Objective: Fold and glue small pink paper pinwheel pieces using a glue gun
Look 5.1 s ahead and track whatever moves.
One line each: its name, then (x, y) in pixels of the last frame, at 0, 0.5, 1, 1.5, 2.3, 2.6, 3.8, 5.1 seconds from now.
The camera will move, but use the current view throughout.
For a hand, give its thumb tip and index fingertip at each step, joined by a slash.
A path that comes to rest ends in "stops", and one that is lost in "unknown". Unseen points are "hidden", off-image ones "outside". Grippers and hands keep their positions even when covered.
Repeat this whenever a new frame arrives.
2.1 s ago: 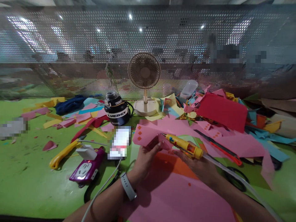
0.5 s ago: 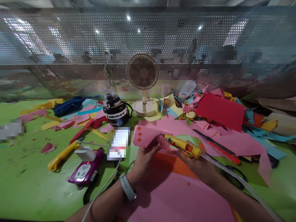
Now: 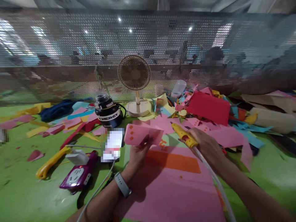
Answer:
yellow glue gun: (185, 136) (231, 159) (232, 155) (230, 155) stops
pink paper strip with orange diamonds: (143, 135) (143, 134) (142, 134) (142, 134) (142, 133) (143, 133) (145, 133) (150, 136)
left hand: (154, 140)/(150, 137) (154, 140)/(150, 135) (153, 140)/(149, 134) (151, 138)/(148, 134) (151, 138)/(149, 134) (153, 139)/(150, 135) (156, 142)/(156, 133) (163, 149)/(164, 144)
right hand: (187, 139)/(187, 139) (235, 162)/(227, 156) (242, 160)/(224, 151) (221, 157)/(210, 143) (165, 169)/(166, 148) (173, 148)/(166, 139) (153, 150)/(153, 133) (163, 137)/(163, 127)

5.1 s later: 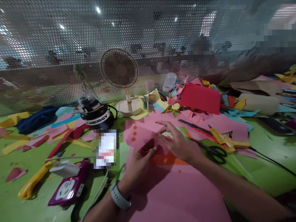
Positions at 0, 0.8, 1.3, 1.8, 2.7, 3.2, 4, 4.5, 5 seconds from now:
yellow glue gun: (225, 142) (225, 142) (225, 142) (225, 142) (192, 116) (173, 138) stops
pink paper strip with orange diamonds: (144, 135) (146, 139) (145, 135) (144, 135) (140, 134) (137, 133) stops
left hand: (159, 146)/(159, 141) (161, 149)/(159, 141) (158, 145)/(155, 137) (157, 144)/(154, 139) (154, 141)/(152, 138) (152, 139)/(151, 136) stops
right hand: (157, 134)/(156, 123) (155, 136)/(155, 127) (214, 134)/(205, 126) (238, 147)/(224, 136) (187, 126)/(182, 126) (170, 150)/(162, 145) (177, 147)/(161, 146) (177, 147)/(161, 145) (179, 145)/(164, 145)

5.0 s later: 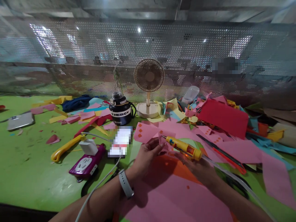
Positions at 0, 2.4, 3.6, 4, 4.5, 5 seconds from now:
yellow glue gun: (185, 148) (184, 150) (234, 167) stops
left hand: (167, 144)/(166, 140) (165, 144)/(164, 143) (158, 138)/(153, 138) (159, 138)/(154, 138) (163, 142)/(160, 140) (169, 146)/(166, 142)
right hand: (191, 160)/(175, 154) (179, 155)/(182, 158) (201, 164)/(195, 148) (172, 167)/(170, 148) (180, 152)/(174, 139) (163, 154)/(162, 135)

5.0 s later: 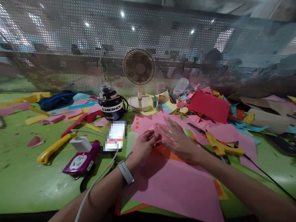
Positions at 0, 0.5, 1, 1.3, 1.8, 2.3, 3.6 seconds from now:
pink paper strip with orange diamonds: (149, 125) (149, 125) (152, 126) (152, 126) (153, 125) (159, 126) (152, 125)
left hand: (164, 135)/(161, 132) (163, 135)/(162, 131) (166, 137)/(164, 133) (161, 132)/(161, 134) (160, 131)/(162, 134) (160, 132)/(161, 138) (165, 135)/(162, 136)
right hand: (159, 143)/(157, 126) (157, 145)/(155, 126) (166, 126)/(163, 118) (165, 130)/(161, 121) (165, 130)/(163, 120) (172, 127)/(168, 119) (227, 143)/(225, 144)

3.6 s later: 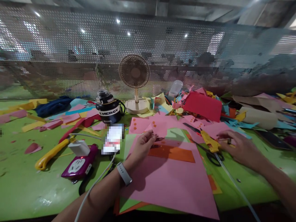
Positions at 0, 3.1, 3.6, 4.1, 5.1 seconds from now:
yellow glue gun: (211, 143) hidden hidden (176, 138) (206, 143)
pink paper strip with orange diamonds: (148, 126) (147, 125) (146, 125) (146, 126) (138, 125)
left hand: (160, 135)/(158, 136) (158, 134)/(159, 134) (157, 134)/(159, 134) (157, 136)/(157, 133) (149, 129)/(146, 131)

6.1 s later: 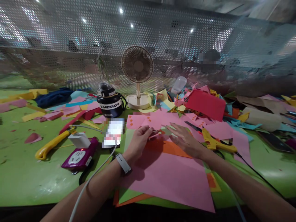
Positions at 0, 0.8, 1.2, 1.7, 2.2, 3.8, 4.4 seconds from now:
pink paper strip with orange diamonds: (145, 121) (148, 125) (148, 125) (152, 123) (152, 124) (180, 105) (180, 96)
left hand: (156, 128)/(153, 131) (162, 133)/(163, 133) (163, 134)/(164, 134) (164, 136)/(163, 137) (163, 132)/(162, 136) (158, 129)/(159, 134) (158, 129)/(159, 133)
right hand: (169, 137)/(164, 127) (157, 142)/(154, 125) (158, 141)/(155, 125) (168, 128)/(165, 116) (168, 129)/(165, 119) (196, 106)/(194, 105) (198, 87)/(197, 85)

